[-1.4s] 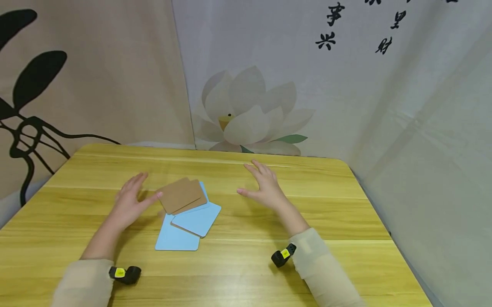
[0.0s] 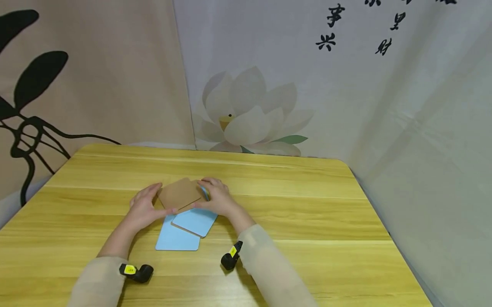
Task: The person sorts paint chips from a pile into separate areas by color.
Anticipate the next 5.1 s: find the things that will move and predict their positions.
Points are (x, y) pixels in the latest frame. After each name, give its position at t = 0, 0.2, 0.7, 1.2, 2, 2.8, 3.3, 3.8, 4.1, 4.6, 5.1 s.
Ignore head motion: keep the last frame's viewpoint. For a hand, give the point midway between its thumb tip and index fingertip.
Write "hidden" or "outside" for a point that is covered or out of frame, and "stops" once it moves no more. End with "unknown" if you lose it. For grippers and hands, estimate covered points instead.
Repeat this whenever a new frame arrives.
brown square paint chip: (179, 194) (179, 194) (179, 194) (180, 195) (180, 195) (180, 195) (185, 196) (194, 199) (203, 200) (221, 199) (240, 199)
left hand: (164, 196) (165, 197) (165, 199) (165, 199) (165, 199) (166, 199) (172, 200) (181, 201) (189, 201) (208, 201) (227, 200)
right hand: (190, 193) (189, 194) (189, 194) (188, 195) (188, 195) (188, 194) (192, 195) (200, 198) (208, 200) (226, 200) (244, 200)

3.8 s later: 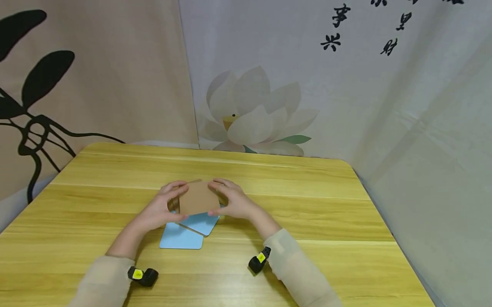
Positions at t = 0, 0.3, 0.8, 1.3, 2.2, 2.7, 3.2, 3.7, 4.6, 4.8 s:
brown square paint chip: (198, 198) (207, 199) (225, 199) (244, 198) (257, 196) stops
left hand: (185, 200) (193, 200) (212, 200) (231, 199) (244, 196) (245, 197) (244, 196) (246, 194) (220, 197) (210, 197)
right hand: (204, 198) (212, 199) (229, 200) (247, 200) (260, 196) (260, 197) unknown

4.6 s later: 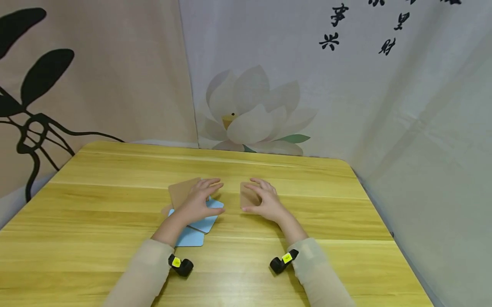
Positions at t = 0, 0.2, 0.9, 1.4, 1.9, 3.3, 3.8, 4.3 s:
left hand: (219, 196) (209, 196) (179, 195) (173, 195) stops
right hand: (239, 196) (231, 196) (209, 194) (199, 194) (193, 195) unknown

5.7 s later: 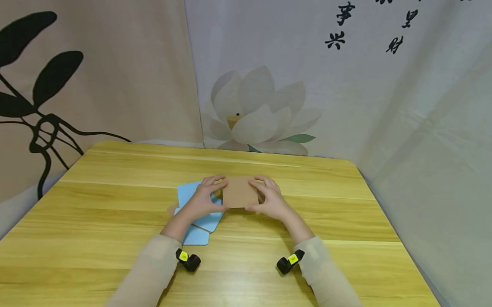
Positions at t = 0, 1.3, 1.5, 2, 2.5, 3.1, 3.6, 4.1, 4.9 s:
brown square paint chip: (240, 192) (264, 193) stops
left hand: (225, 193) (249, 193) (248, 195) (248, 195) (246, 193) (218, 195) (196, 197) (181, 197) (179, 197)
right hand: (242, 193) (264, 194) (264, 196) (264, 195) (264, 191) (243, 196) (219, 198) (205, 197) (196, 195)

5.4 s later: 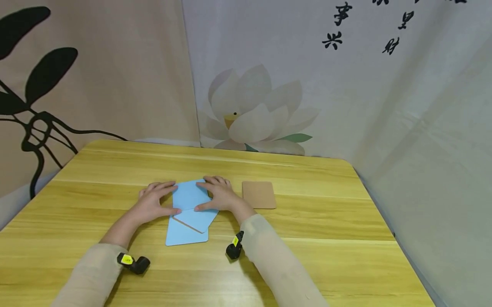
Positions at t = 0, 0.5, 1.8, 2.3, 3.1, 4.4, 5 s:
light blue square paint chip: (191, 194) (190, 195) (216, 203) (234, 214) (259, 226) (260, 230) (265, 229)
left hand: (175, 197) (176, 199) (201, 207) (219, 217) (244, 228) (245, 232) (227, 215)
right hand: (192, 195) (191, 195) (217, 205) (235, 216) (259, 228) (260, 232) (247, 226)

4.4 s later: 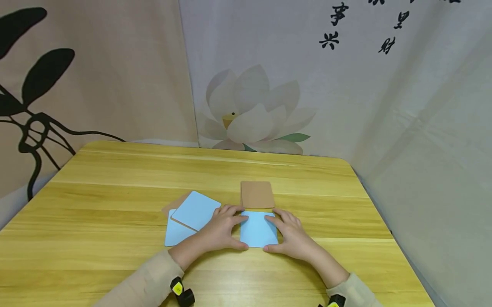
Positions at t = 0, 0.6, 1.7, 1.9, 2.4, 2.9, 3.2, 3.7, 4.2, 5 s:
light blue square paint chip: (195, 211) (195, 211) (199, 212) (202, 212) (201, 210) (202, 212) (204, 210) (208, 210) (222, 214) (246, 219)
left hand: (244, 231) (226, 215) (193, 207) (191, 207) (191, 208) (191, 209) (191, 209) (196, 210) (209, 215) (235, 224)
right hand: (259, 231) (246, 226) (207, 222) (203, 219) (199, 217) (200, 217) (201, 216) (207, 215) (220, 219) (246, 227)

